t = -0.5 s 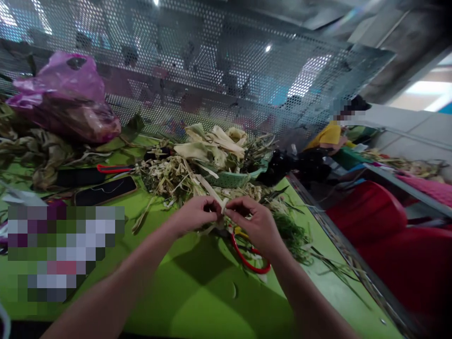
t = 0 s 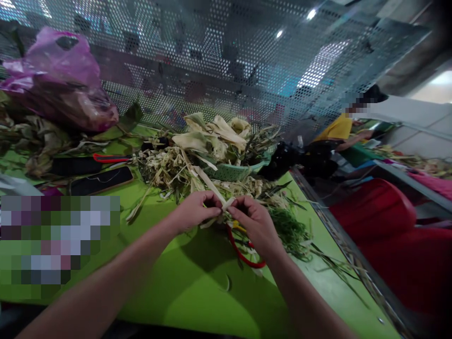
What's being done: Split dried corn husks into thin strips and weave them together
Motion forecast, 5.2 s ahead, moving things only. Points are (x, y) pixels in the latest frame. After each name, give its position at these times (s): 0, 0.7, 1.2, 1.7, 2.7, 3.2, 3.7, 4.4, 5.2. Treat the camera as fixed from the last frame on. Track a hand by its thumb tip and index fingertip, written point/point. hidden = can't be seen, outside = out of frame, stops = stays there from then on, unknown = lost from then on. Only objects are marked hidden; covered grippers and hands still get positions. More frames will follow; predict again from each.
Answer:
left hand: (219, 212)/(220, 210) (222, 209)/(224, 213) (219, 212)/(221, 212) (219, 215)/(224, 215) (219, 219)/(222, 218) (221, 214)/(222, 212) (216, 191)/(212, 193) (226, 196)/(221, 196) (228, 200)/(225, 203)
right hand: (230, 207)/(232, 208) (230, 208)/(233, 212) (229, 210)/(231, 215) (231, 210)/(231, 209) (234, 206)/(231, 211) (229, 209)/(230, 207) (222, 213)/(226, 211) (230, 210)/(229, 212) (233, 204)/(235, 209)

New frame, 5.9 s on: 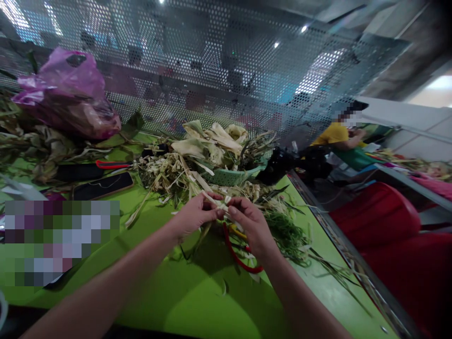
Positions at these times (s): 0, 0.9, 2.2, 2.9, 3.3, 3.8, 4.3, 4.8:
knotted dried corn husk strips: (222, 206) (227, 209) (225, 206) (228, 213) (230, 216) (226, 209) (228, 209) (224, 212)
left hand: (226, 211)/(222, 199) (225, 224)/(225, 216) (227, 211)/(222, 210) (227, 210)/(228, 210) (230, 219)/(229, 218) (224, 210)/(224, 208) (224, 215)/(224, 208) (220, 213)/(220, 211)
right hand: (230, 207)/(228, 206) (233, 205)/(234, 209) (230, 207)/(231, 207) (243, 199)/(234, 200) (234, 207)/(238, 210) (240, 201)/(233, 205) (234, 205)/(235, 211) (228, 208)/(229, 210)

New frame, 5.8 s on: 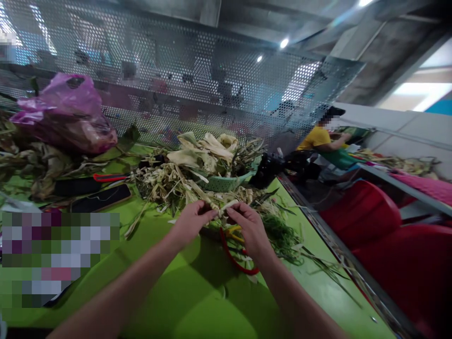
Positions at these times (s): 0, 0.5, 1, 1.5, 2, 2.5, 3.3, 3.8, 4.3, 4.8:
knotted dried corn husk strips: (220, 210) (208, 203) (198, 197) (200, 200) (203, 202) (204, 203) (203, 199) (194, 193) stops
large scissors with red and yellow handles: (231, 243) (228, 245) (254, 250) (260, 247) (252, 243) (249, 241) (251, 240) (241, 246) (227, 243) (227, 240)
left hand: (219, 213)/(219, 213) (210, 210)/(208, 211) (198, 201)/(196, 199) (202, 206)/(198, 204) (203, 210)/(201, 206) (204, 211)/(202, 207) (202, 201)/(200, 196) (193, 190)/(186, 187) (195, 192)/(187, 192) (196, 192)/(187, 192)
right hand: (229, 209)/(227, 211) (248, 258)/(237, 242) (259, 261)/(246, 234) (254, 248)/(245, 239) (246, 245)/(238, 241) (245, 246)/(237, 241) (247, 243)/(241, 241) (240, 252)/(230, 240) (223, 247)/(218, 243) (223, 242)/(219, 241)

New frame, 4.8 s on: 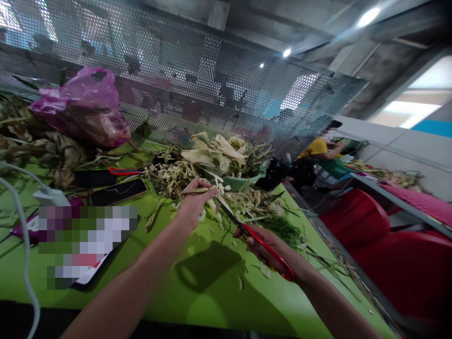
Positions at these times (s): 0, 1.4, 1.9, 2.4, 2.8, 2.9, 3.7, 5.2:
knotted dried corn husk strips: (217, 192) (223, 193) (226, 196) (225, 196) (223, 195) (223, 195) (232, 202) (230, 202)
large scissors with red and yellow handles: (251, 234) (279, 235) (277, 236) (276, 239) (269, 241) (267, 241) (258, 241) (258, 241)
left hand: (219, 190)/(209, 190) (227, 199)/(228, 189) (229, 202)/(232, 192) (229, 204)/(232, 194) (225, 201)/(229, 192) (225, 201)/(230, 192) (234, 211)/(231, 208) (232, 203)/(227, 203)
right hand: (247, 236)/(238, 237) (274, 241)/(260, 230) (270, 241)/(259, 236) (269, 242)/(259, 238) (263, 245)/(258, 234) (263, 246)/(257, 232) (242, 196)/(242, 198) (237, 209)/(237, 211)

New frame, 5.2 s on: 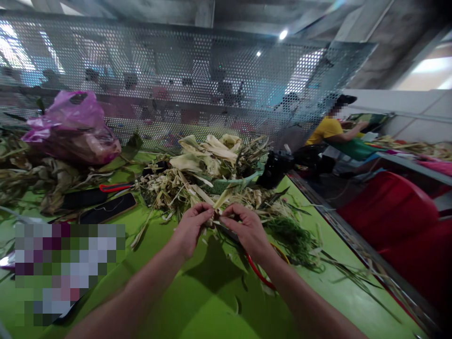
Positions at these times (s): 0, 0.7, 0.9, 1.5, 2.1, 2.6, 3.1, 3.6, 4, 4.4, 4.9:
knotted dried corn husk strips: (215, 210) (220, 211) (217, 209) (220, 214) (232, 227) (226, 219) (221, 213) (218, 211) (215, 213) stops
left hand: (217, 212)/(212, 212) (221, 216)/(217, 215) (218, 213)/(214, 212) (221, 217)/(219, 217) (232, 231)/(227, 231) (226, 224)/(224, 224) (222, 215)/(220, 220) (218, 214)/(216, 218) (218, 211)/(215, 218) (218, 210)/(214, 214) (216, 212)/(214, 213)
right hand: (223, 218)/(224, 220) (232, 208)/(233, 211) (227, 216)/(228, 219) (231, 208)/(229, 206) (225, 212)/(227, 216) (230, 209)/(231, 211) (232, 207)/(233, 205) (230, 209)/(233, 210) (222, 224)/(216, 220) (226, 219)/(220, 216) (224, 222)/(217, 214)

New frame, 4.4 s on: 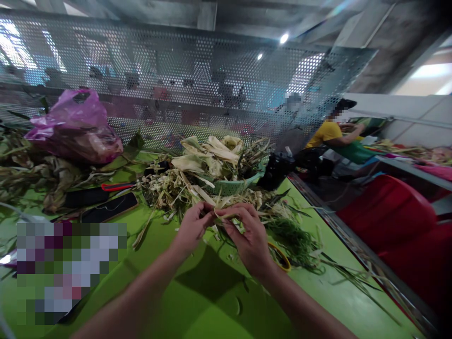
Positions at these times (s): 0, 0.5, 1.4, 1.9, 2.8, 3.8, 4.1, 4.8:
left hand: (220, 211)/(216, 215) (218, 212)/(216, 214) (218, 211)/(216, 212) (221, 213)/(219, 214) (219, 212)/(217, 213) (223, 216)/(220, 218) (223, 217)/(221, 217) (222, 215)/(219, 206)

